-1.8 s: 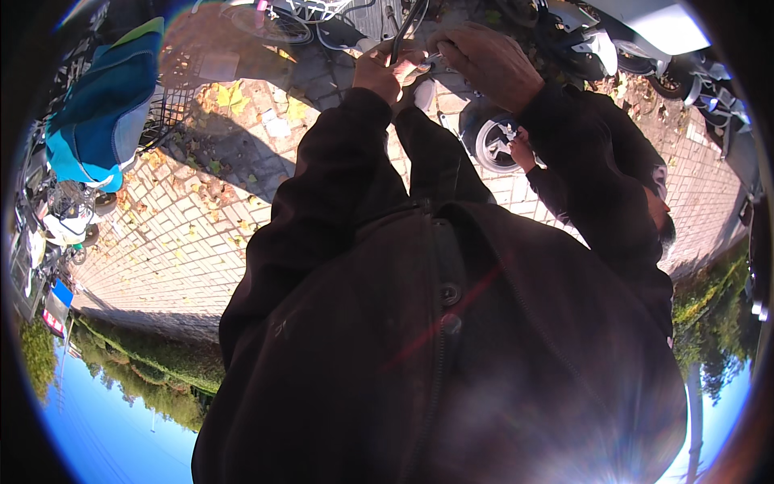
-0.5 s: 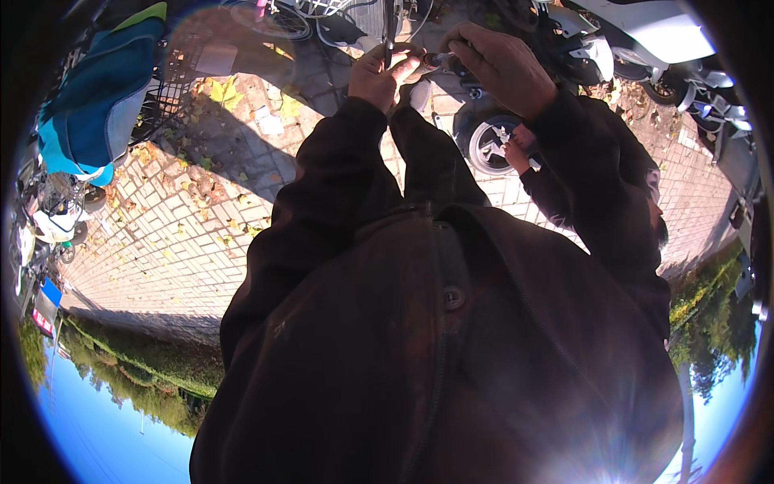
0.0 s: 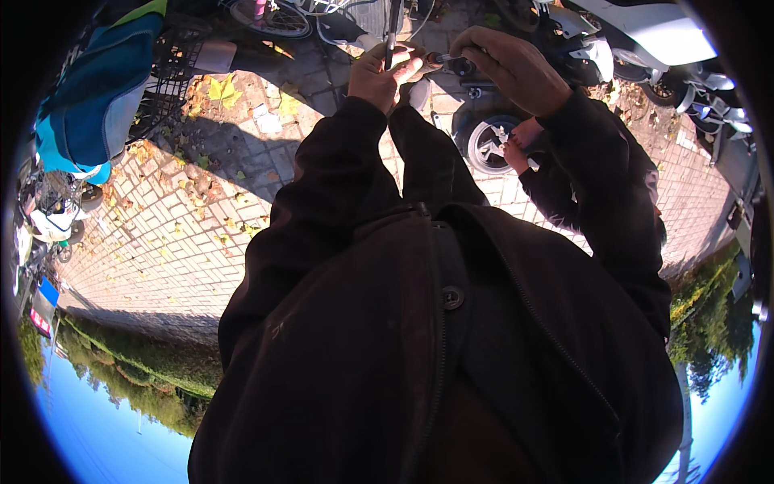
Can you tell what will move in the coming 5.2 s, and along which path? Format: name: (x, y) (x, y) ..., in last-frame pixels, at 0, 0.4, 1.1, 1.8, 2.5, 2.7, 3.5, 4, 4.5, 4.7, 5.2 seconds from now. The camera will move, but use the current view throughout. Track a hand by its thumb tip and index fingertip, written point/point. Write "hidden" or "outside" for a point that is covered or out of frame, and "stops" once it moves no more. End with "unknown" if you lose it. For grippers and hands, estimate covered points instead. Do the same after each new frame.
Y-shaped socket wrench: (392, 34) (398, 40) (404, 38) (385, 35) (392, 48) (387, 51) (379, 75) (394, 75) (364, 62) (382, 50) (389, 45)
long silver stem bolt with wedge nut: (444, 57) (442, 59) (445, 56) (482, 44) (457, 67) (459, 69) (440, 99) (451, 104) (488, 74) (477, 66) (456, 60)
left hand: (417, 63)/(415, 55) (429, 62)/(421, 45) (420, 58)/(427, 54) (410, 51)/(411, 49) (422, 64)/(425, 63) (420, 72)/(421, 65) (413, 101)/(409, 84) (426, 106)/(423, 86) (400, 79)/(396, 67) (416, 73)/(410, 57) (422, 69)/(416, 55)
right hand: (469, 55)/(460, 48) (468, 57)/(459, 51) (465, 59)/(459, 52) (513, 44)/(503, 46) (504, 78)/(483, 69) (491, 73)/(476, 70) (456, 109)/(447, 105) (470, 112)/(458, 113) (500, 86)/(498, 81) (492, 73)/(491, 69) (473, 66)/(482, 70)

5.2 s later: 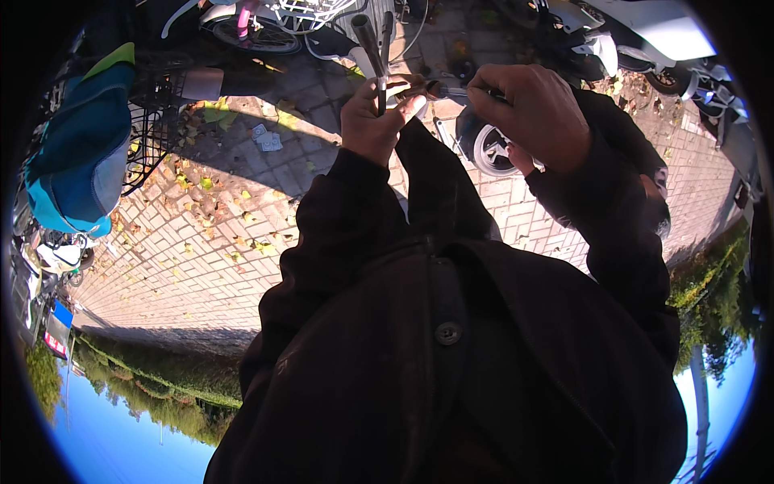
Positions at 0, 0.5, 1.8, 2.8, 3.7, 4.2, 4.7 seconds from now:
Y-shaped socket wrench: (381, 73) (390, 62) (402, 51) (478, 67) (506, 92) (495, 102) (431, 79)
long silver stem bolt with wedge nut: (457, 91) (442, 91) (444, 87) (453, 75) (423, 79) (421, 82) (413, 84)
left hand: (420, 98)/(412, 81) (422, 85)/(418, 79) (423, 69)/(422, 67) (455, 93)/(451, 65) (433, 92)/(430, 78) (430, 88)/(430, 75) (424, 97)/(412, 66)
right hand: (477, 97)/(486, 99) (461, 90)/(475, 86) (438, 79)/(429, 42) (493, 126)/(495, 135) (505, 152)/(494, 161) (493, 159)/(481, 164) (443, 131)/(444, 131)

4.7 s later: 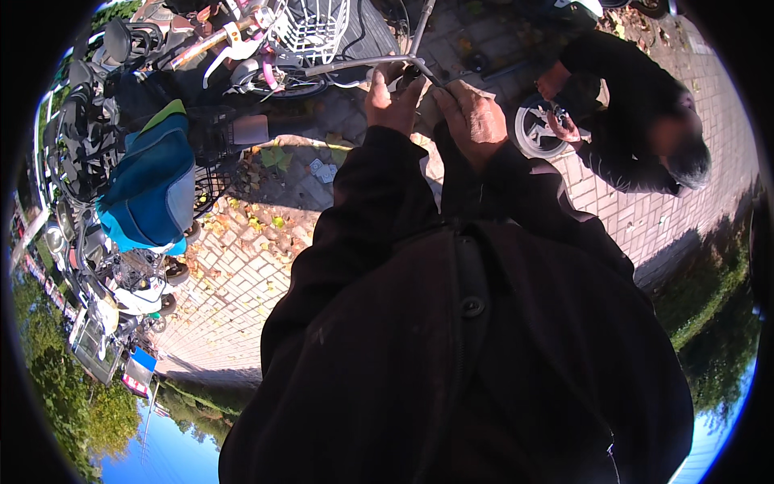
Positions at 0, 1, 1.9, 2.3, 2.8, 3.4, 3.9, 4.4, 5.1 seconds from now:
Y-shaped socket wrench: (411, 59) (435, 41) (425, 39) (418, 55) (431, 45) (483, 61) (479, 88) (490, 75) (488, 73)
left hand: (421, 79)/(403, 59) (425, 68)/(419, 61) (421, 72)/(415, 65) (421, 72)/(414, 65) (420, 72)/(412, 65) (424, 75)/(425, 57) (418, 64)/(398, 59) (424, 71)/(403, 69) (434, 76)/(434, 63)
right hand: (437, 96)/(443, 98) (460, 87)/(462, 92) (450, 87)/(456, 89) (451, 94)/(455, 92) (457, 86)/(462, 95) (494, 92)/(491, 110) (495, 116)/(491, 132) (502, 99)/(499, 118) (501, 97)/(497, 115)

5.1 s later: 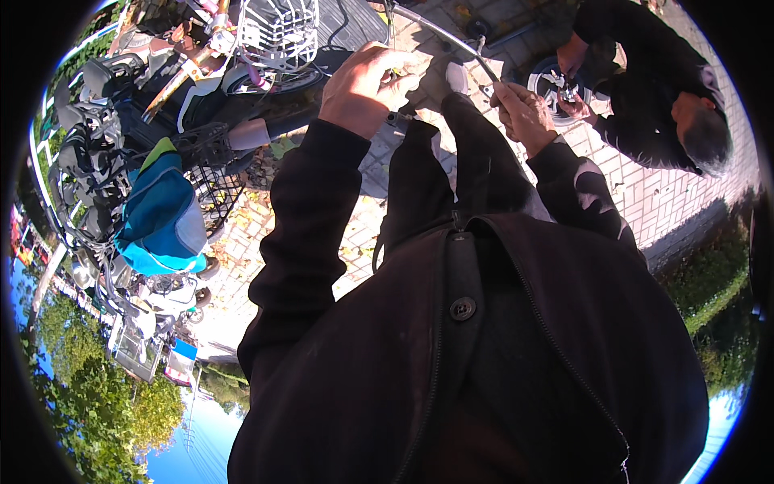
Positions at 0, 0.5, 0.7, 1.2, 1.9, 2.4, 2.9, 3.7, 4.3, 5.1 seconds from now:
Y-shaped socket wrench: (478, 56) (475, 54) (475, 55) (475, 50) (476, 49) (477, 43) (479, 43) stops
long silver stem bolt with wedge nut: hidden (394, 64) (391, 67) (384, 74) (383, 85) (388, 83) (386, 82) (397, 88) (378, 78) (373, 70)
left hand: (409, 76)/(408, 59) (390, 69)/(383, 59) (388, 74)/(388, 61) (410, 79)/(397, 63) (403, 79)/(390, 73) (401, 88)/(400, 71) (399, 82)/(385, 76) (396, 96)/(393, 78) (376, 95)/(370, 75) (366, 78)/(362, 59)
right hand: (496, 82)/(494, 103) (494, 83)/(493, 105) (497, 81)/(495, 103) (496, 79)/(495, 100) (498, 75)/(501, 96) (502, 68)/(503, 88) stops

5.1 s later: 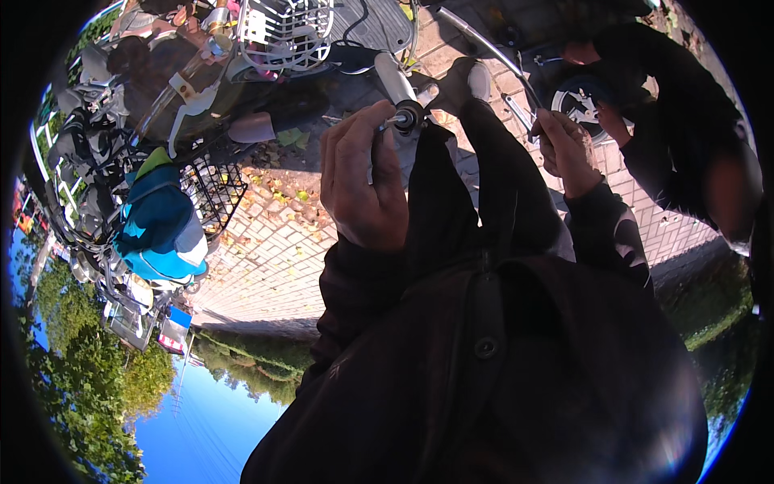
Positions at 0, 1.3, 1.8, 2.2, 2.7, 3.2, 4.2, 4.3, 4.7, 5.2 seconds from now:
Y-shaped socket wrench: (522, 77) (519, 74) (516, 72) (517, 72) (516, 72) (514, 72) (513, 73) (510, 72) (491, 67) (422, 92)
left hand: (382, 130)/(379, 105) (406, 127)/(413, 106) (409, 124)/(394, 102) (409, 128)/(406, 111) (405, 125)/(413, 105) (405, 127)/(411, 106) (402, 127)/(414, 102) (403, 125)/(413, 100) (415, 120)/(408, 104) (415, 119)/(410, 104)
right hand: (540, 111)/(536, 132) (539, 111)/(535, 130) (537, 108)/(533, 130) (538, 107)/(534, 130) (535, 107)/(532, 129) (535, 106)/(532, 130) (532, 108)/(529, 129) (530, 109)/(528, 131) (520, 111)/(518, 138) (471, 142)/(472, 163)

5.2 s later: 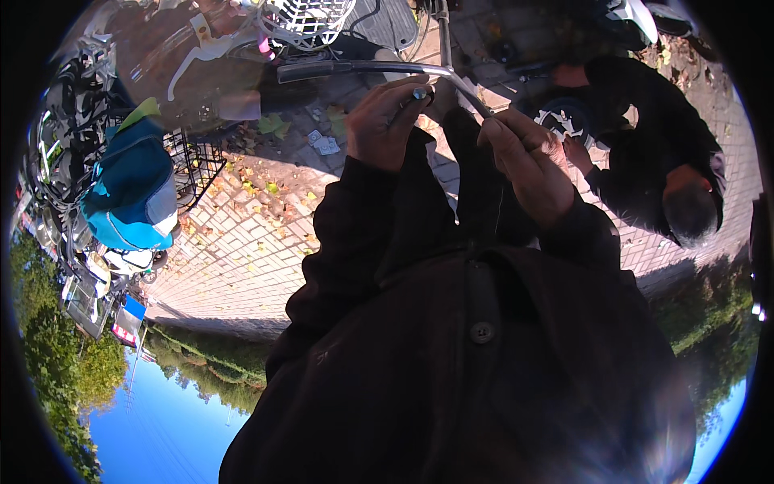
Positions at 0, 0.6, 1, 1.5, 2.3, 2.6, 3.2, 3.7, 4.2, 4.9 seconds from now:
Y-shaped socket wrench: (447, 73) (424, 71) (440, 70) (509, 67) (502, 107) (504, 104) hidden hidden hidden hidden
long silver stem bolt with wedge nut: (418, 94) (436, 84) (440, 81) (436, 82) (399, 108) (413, 97) (429, 112) (466, 103) (466, 94) (476, 94)
white scooter frame with steering tube: (392, 65) (392, 65) (392, 65) (392, 65) (392, 65) (392, 65) (405, 84) (419, 95) (418, 93) (428, 95)
left hand: (427, 101)/(425, 87) (433, 97)/(433, 80) (439, 99)/(437, 79) (439, 101)/(438, 85) (421, 97)/(431, 86) (427, 103)/(436, 83) (434, 125)/(436, 92) (420, 118)/(433, 89) stops
right hand: (486, 123)/(481, 144) (455, 121)/(460, 125) (461, 125)/(469, 128) (515, 112)/(501, 131) (501, 118)/(501, 128) (502, 112)/(502, 122) (438, 116)/(468, 62) (428, 122)/(439, 83) (422, 118)/(442, 95) (424, 112)/(436, 91)

